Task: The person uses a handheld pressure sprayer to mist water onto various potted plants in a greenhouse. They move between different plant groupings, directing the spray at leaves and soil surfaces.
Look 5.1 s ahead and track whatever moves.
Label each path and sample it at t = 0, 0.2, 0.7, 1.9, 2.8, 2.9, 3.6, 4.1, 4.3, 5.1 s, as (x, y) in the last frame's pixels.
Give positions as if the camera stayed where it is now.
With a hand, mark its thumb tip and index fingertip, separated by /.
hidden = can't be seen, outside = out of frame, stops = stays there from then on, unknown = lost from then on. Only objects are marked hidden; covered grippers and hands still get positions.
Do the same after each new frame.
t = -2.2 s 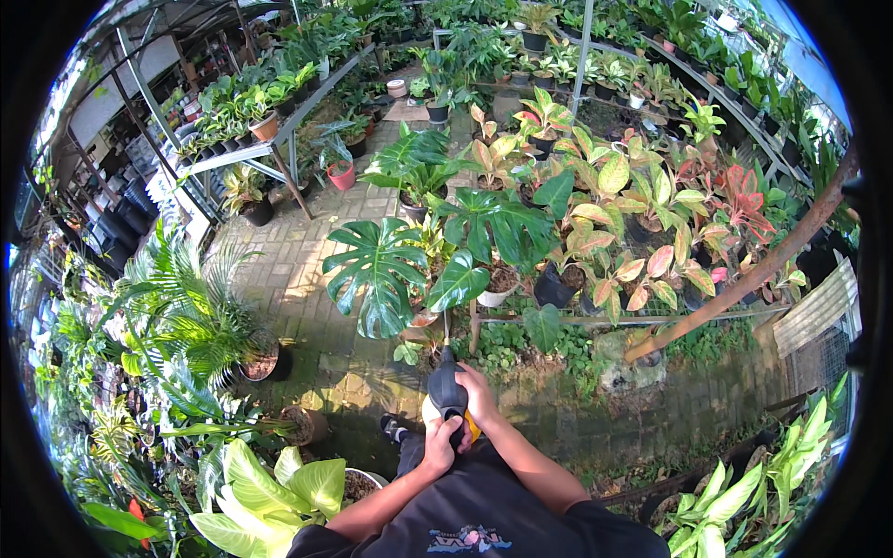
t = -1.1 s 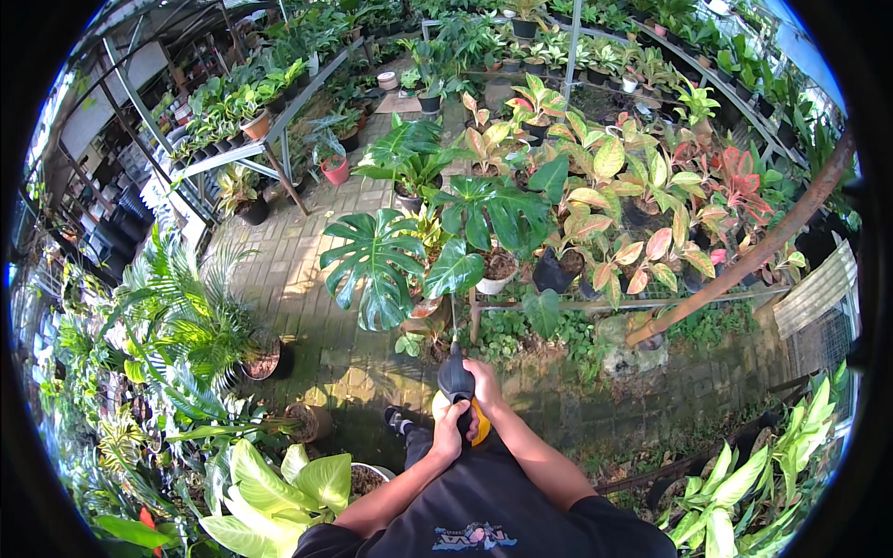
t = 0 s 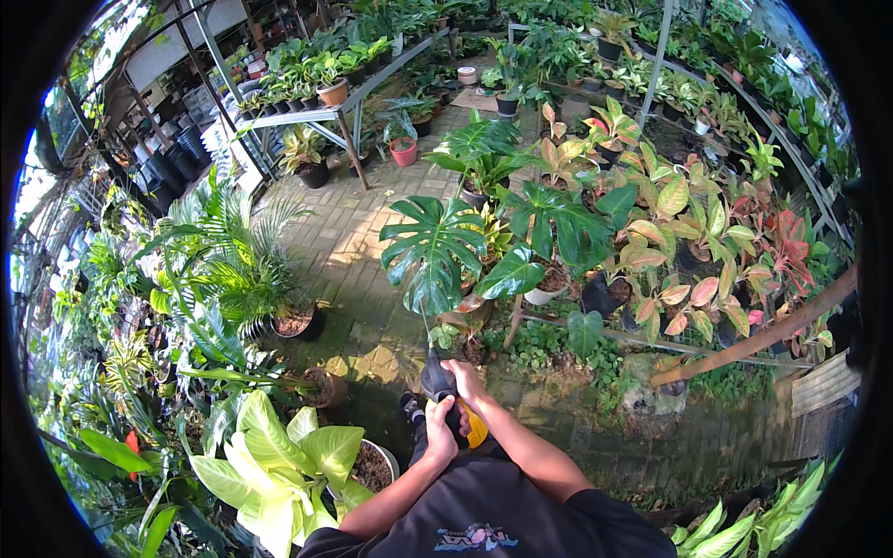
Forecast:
yellow and black pressure sprayer: (444, 386) (443, 386) (453, 388) (467, 392) (518, 386) (516, 385) (518, 375) (497, 360) (480, 347) (457, 316)
left hand: (448, 397)/(459, 410) (449, 395)/(459, 409) (458, 396)/(468, 411) (471, 406)/(486, 421) (490, 351)/(506, 358) (486, 349)/(508, 358) (490, 336)/(515, 344) (467, 324)/(495, 333) (453, 310)/(482, 321) (458, 294)/(469, 280)
right hand: (448, 359)/(437, 364) (448, 359)/(440, 369) (462, 361)/(448, 368) (494, 379)/(488, 385) (523, 414)/(511, 425) (520, 415)/(508, 426) (512, 401)/(502, 418) (491, 380)/(481, 397) (472, 367)/(460, 383) (456, 333)/(442, 349)

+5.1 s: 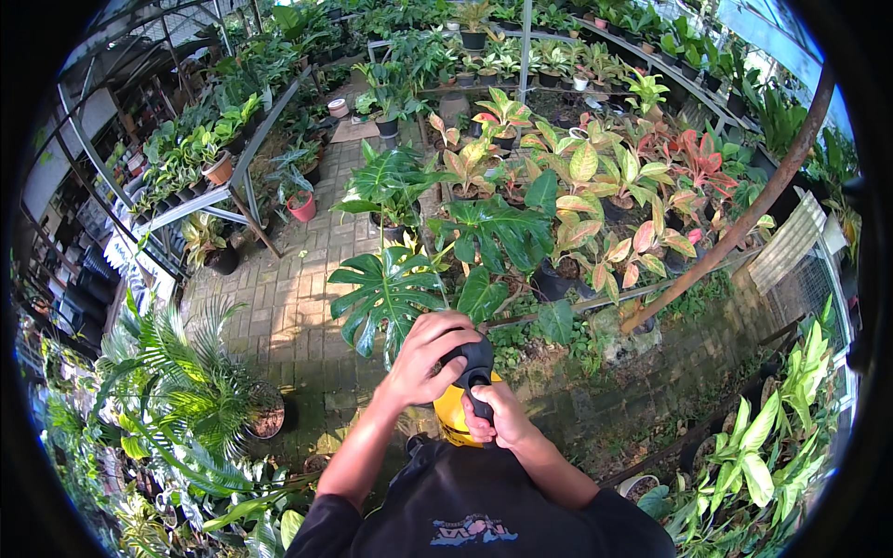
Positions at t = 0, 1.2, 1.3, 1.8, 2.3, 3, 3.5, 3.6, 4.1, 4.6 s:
yellow and black pressure sprayer: (470, 375) (488, 415) (487, 418) (498, 417) (517, 417) (537, 414) (517, 411) (515, 411) (498, 407) (493, 403)
left hand: (466, 356)/(469, 338) (509, 396)/(475, 405) (518, 399)/(485, 406) (518, 394)/(496, 404) (540, 390)/(523, 398) (558, 386)/(544, 396) (541, 378)/(525, 390) (537, 378)/(521, 389) (520, 368)/(504, 380) (517, 363)/(499, 376)
right hand: (473, 389)/(469, 410) (484, 436)/(488, 455) (485, 438)/(489, 457) (498, 435)/(497, 453) (521, 432)/(517, 448) (534, 430)/(534, 448) (519, 423)/(515, 440) (516, 424)/(512, 441) (501, 415)/(497, 433) (495, 412)/(491, 430)

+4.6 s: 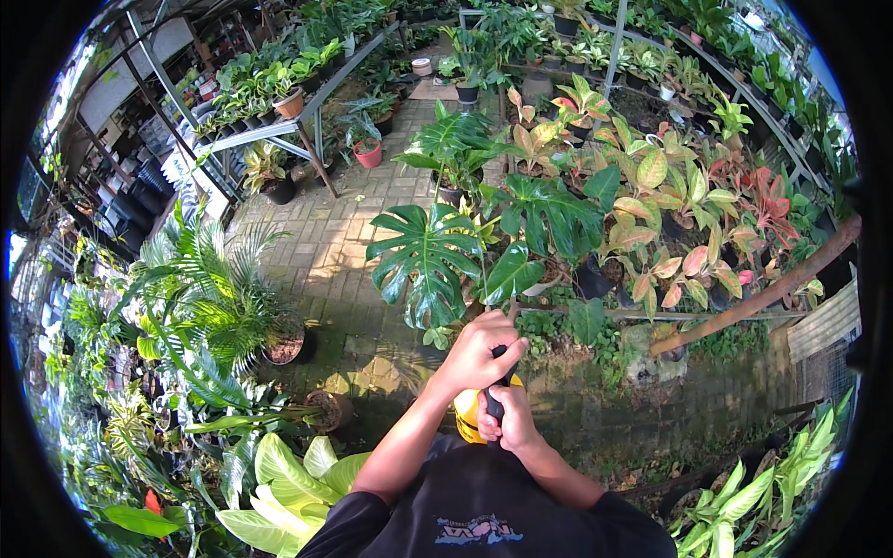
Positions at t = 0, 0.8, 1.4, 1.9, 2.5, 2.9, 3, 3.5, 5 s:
yellow and black pressure sprayer: (491, 377) (497, 380) (505, 386) (515, 389) (468, 371) (368, 345) (344, 335) (283, 364) (275, 350)
left hand: (526, 342)/(504, 351) (529, 348)/(509, 357) (534, 351)/(514, 361) (543, 353)/(525, 363) (489, 339)/(452, 348) (369, 317)/(347, 341) (328, 317)/(311, 342) (273, 323)/(264, 350) (273, 313)/(264, 339)
right hand: (491, 387)/(482, 405) (496, 393)/(487, 409) (504, 396)/(496, 414) (516, 398)/(508, 416) (475, 393)/(476, 413) (396, 370)/(412, 384) (375, 368)/(391, 381) (317, 374)/(331, 385) (300, 364)/(299, 365)

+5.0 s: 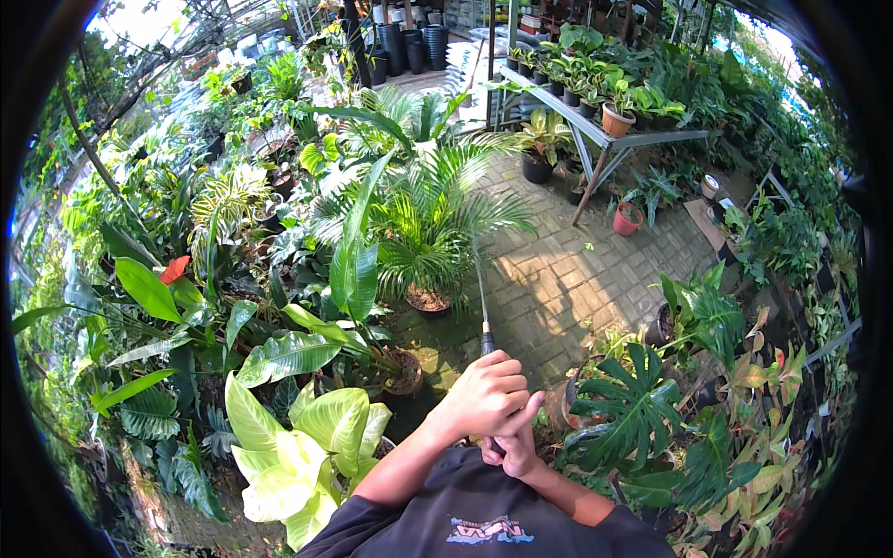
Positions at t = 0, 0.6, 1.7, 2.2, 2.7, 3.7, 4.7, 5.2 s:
yellow and black pressure sprayer: (493, 407) (479, 415) (475, 410) (488, 371) (510, 307) (551, 278) (534, 299) (503, 357)
left hand: (539, 395)/(506, 407) (525, 406)/(491, 417) (520, 396)/(488, 413) (529, 352)/(505, 368) (545, 282)/(529, 298) (582, 251)/(569, 268) (569, 268)/(553, 291) (496, 338)/(478, 321)
right hand: (495, 435)/(486, 424) (484, 442)/(474, 443) (485, 441)/(473, 440) (500, 400)/(493, 412) (524, 333)/(521, 350) (563, 302)/(560, 314) (549, 321)/(551, 337) (521, 387)/(520, 403)

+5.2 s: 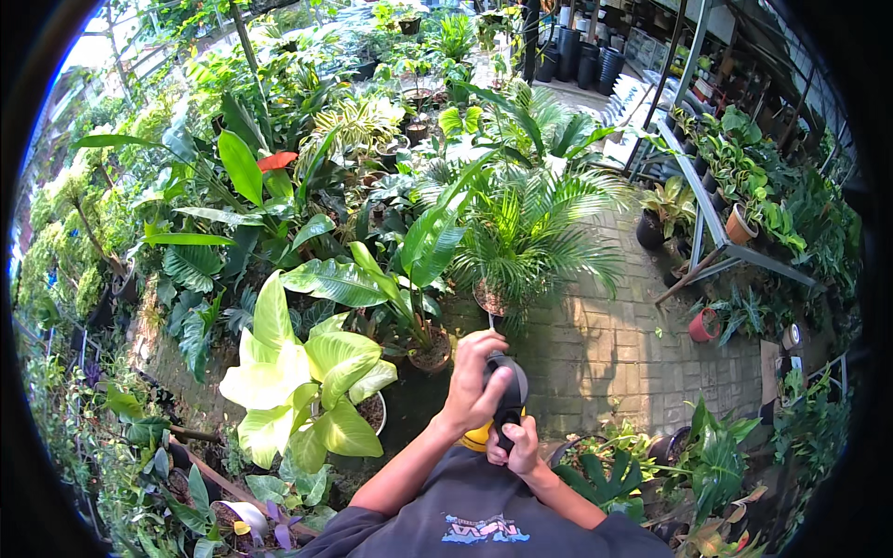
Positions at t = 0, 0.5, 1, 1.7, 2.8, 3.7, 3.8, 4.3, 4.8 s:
yellow and black pressure sprayer: (505, 391) (467, 440) (450, 460) (454, 445) (428, 473) (437, 481) (437, 486) (437, 485) (396, 460)
left hand: (508, 372)/(502, 348) (450, 437)/(456, 400) (442, 468)/(441, 421) (444, 452)/(445, 407) (406, 492)/(419, 433) (427, 486)/(425, 444) (426, 492)/(424, 449) (426, 489)/(425, 450) (384, 472)/(375, 435)
right hand: (505, 426)/(495, 438) (466, 476)/(456, 482) (453, 494)/(442, 502) (459, 480)/(448, 489) (433, 505)/(425, 512) (441, 513)/(433, 520) (441, 519)/(432, 524) (440, 519)/(431, 521) (404, 496)/(398, 499)

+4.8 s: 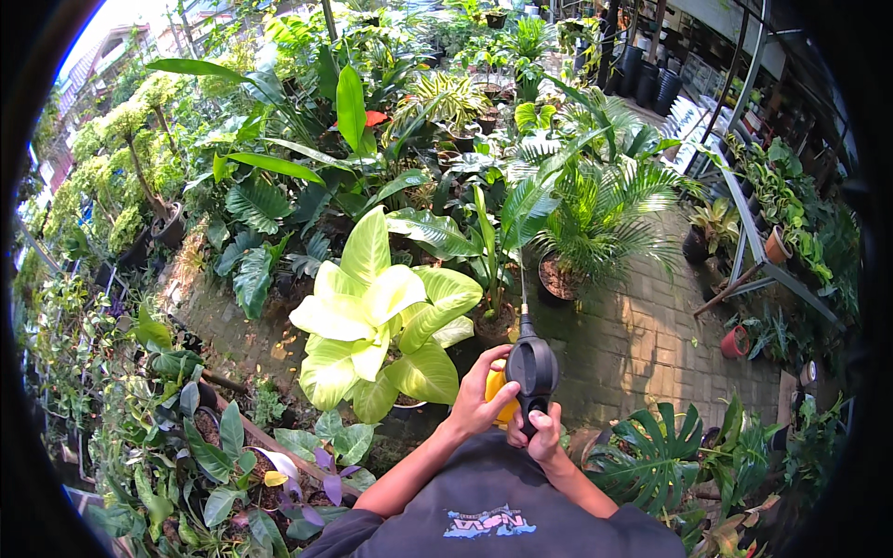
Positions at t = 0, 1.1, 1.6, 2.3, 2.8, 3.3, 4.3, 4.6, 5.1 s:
yellow and black pressure sprayer: (529, 374) (522, 384) (510, 390) (549, 318) (571, 294) (588, 295) (584, 318) (584, 314) (581, 307)
left hand: (517, 385)/(509, 348) (511, 398)/(500, 357) (527, 426)/(492, 360) (574, 341)/(529, 296) (597, 309)/(548, 279) (612, 313)/(565, 274) (610, 334)/(556, 302) (609, 330)/(556, 298) (607, 322)/(551, 291)
right hand: (532, 413)/(518, 422) (530, 426)/(517, 434) (526, 429)/(516, 435) (568, 349)/(564, 361) (593, 317)/(591, 333) (608, 320)/(602, 338) (613, 339)/(607, 356) (612, 337)/(608, 353) (610, 326)/(601, 344)

